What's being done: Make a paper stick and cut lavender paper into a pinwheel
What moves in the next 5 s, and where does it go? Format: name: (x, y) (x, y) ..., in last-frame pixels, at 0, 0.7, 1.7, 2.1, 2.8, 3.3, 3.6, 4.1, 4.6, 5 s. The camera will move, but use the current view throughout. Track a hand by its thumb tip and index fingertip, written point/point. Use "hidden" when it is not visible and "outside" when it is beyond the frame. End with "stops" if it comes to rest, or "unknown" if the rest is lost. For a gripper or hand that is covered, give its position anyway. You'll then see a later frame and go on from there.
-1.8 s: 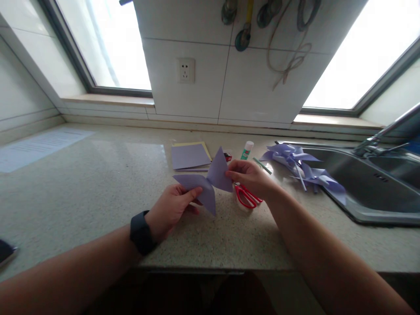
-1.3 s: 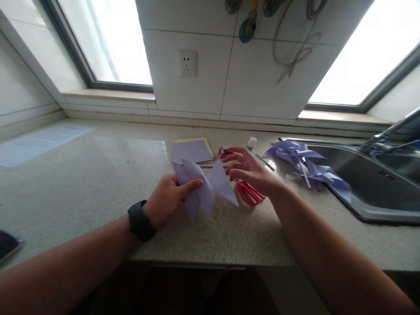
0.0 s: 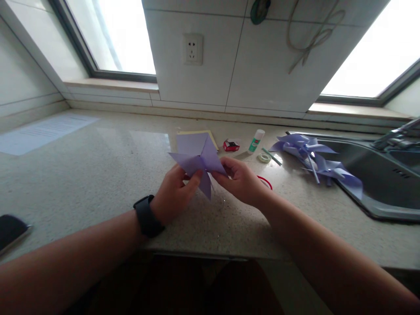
lavender paper square with diagonal cuts: (200, 161) (210, 154) (207, 184) (203, 189) (201, 185) (205, 177) (207, 164) (199, 161) (197, 165) (196, 165)
left hand: (202, 172)/(205, 169) (197, 164)/(195, 163) (197, 167)/(194, 165) (195, 171)/(195, 168) (225, 218)/(215, 232) (219, 188)/(225, 187) (208, 177)/(214, 177) (208, 176)/(204, 173) stops
right hand: (212, 174)/(211, 173) (229, 157)/(230, 160) (229, 169)/(226, 161) (231, 186)/(224, 183) (226, 188)/(224, 188) (224, 177)/(223, 177) (221, 179)/(221, 174) (214, 193)/(211, 187) (212, 186)/(212, 186) (213, 191)/(208, 189)

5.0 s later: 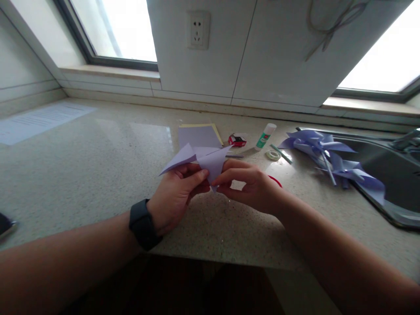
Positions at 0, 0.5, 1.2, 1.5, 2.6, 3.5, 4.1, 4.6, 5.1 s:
right hand: (219, 191)/(212, 188) (215, 181)/(217, 181) (214, 180)/(218, 175) (215, 180)/(218, 177) (218, 184)/(215, 183) (213, 179)/(220, 173) (215, 180)/(217, 175) (219, 186)/(215, 187) (218, 184)/(214, 186)

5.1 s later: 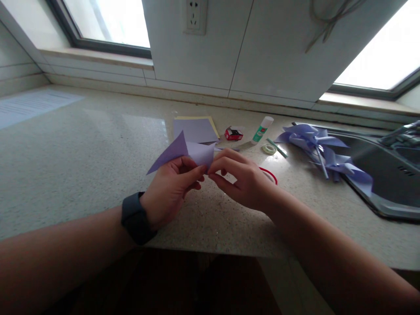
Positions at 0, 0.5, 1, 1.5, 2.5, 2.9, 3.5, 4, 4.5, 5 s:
lavender paper square with diagonal cuts: (188, 151) (188, 151) (189, 151) (189, 151) (191, 154) (193, 155) (192, 155) (194, 155) (196, 157) (201, 163)
red-handled scissors: (268, 175) (268, 175) (268, 175) (268, 175) (268, 175) (268, 175) (268, 175) (258, 176) (276, 225) (259, 231)
left hand: (211, 167)/(198, 171) (212, 168)/(200, 171) (211, 171)/(200, 172) (211, 168)/(201, 170) (212, 168)/(204, 170) (213, 169)/(207, 175) (212, 170)/(206, 176) (212, 171)/(207, 178) (215, 174)/(210, 182) (217, 179)/(211, 188)
right hand: (213, 177)/(210, 178) (213, 177)/(211, 179) (214, 175)/(213, 175) (211, 171)/(215, 165) (211, 171)/(217, 174) (212, 172)/(217, 174) (245, 162)/(249, 164) (256, 183)/(269, 187) (268, 246)/(270, 240) (247, 248)/(264, 251)

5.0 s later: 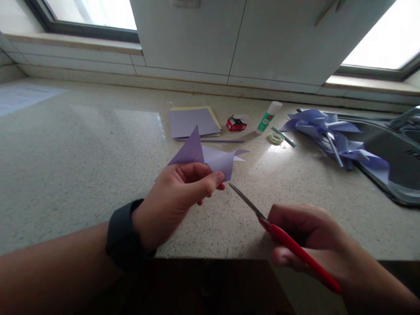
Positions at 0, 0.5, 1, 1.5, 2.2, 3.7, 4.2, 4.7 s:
red-handled scissors: (282, 236) (278, 234) (276, 233) (276, 233) (275, 232) (275, 232) (256, 234) (253, 234)
right hand: (266, 255)/(285, 255) (262, 251)/(281, 253) (260, 249)/(281, 252) (261, 252)/(282, 253) (256, 251)/(278, 251) (254, 248)/(277, 251) (234, 243)/(259, 253) (231, 241)/(257, 253)

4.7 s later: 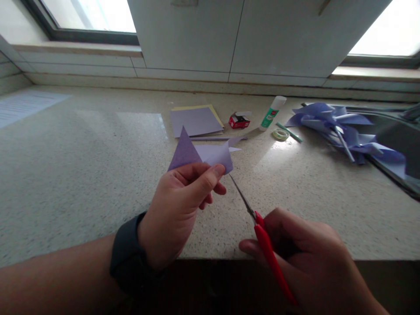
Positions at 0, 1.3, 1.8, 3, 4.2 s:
lavender paper square with diagonal cuts: (201, 156) (201, 155) (201, 155) (202, 156) (211, 162)
red-handled scissors: (262, 234) (261, 232) (261, 232) (296, 210) (296, 226)
left hand: (227, 166)/(224, 182) (226, 166)/(223, 185) (227, 165)/(224, 182) (225, 167)/(221, 186) (233, 177)/(227, 193)
right hand: (239, 242)/(266, 254) (240, 241)/(268, 253) (240, 238)/(268, 250) (277, 221)/(299, 225) (295, 251)/(306, 243)

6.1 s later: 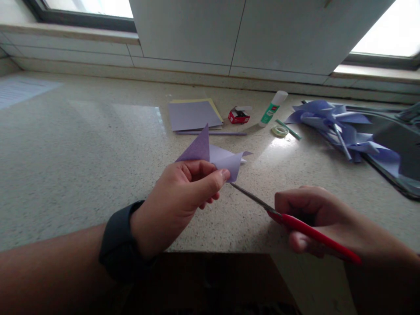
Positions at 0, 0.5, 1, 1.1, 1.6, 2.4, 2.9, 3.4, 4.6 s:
right hand: (289, 249)/(301, 238) (287, 245)/(300, 237) (284, 244)/(300, 238) (282, 244)/(299, 239) (281, 245)/(298, 238) (289, 246)/(301, 236) (297, 249)/(304, 237) (292, 253)/(304, 238) (293, 247)/(304, 236)

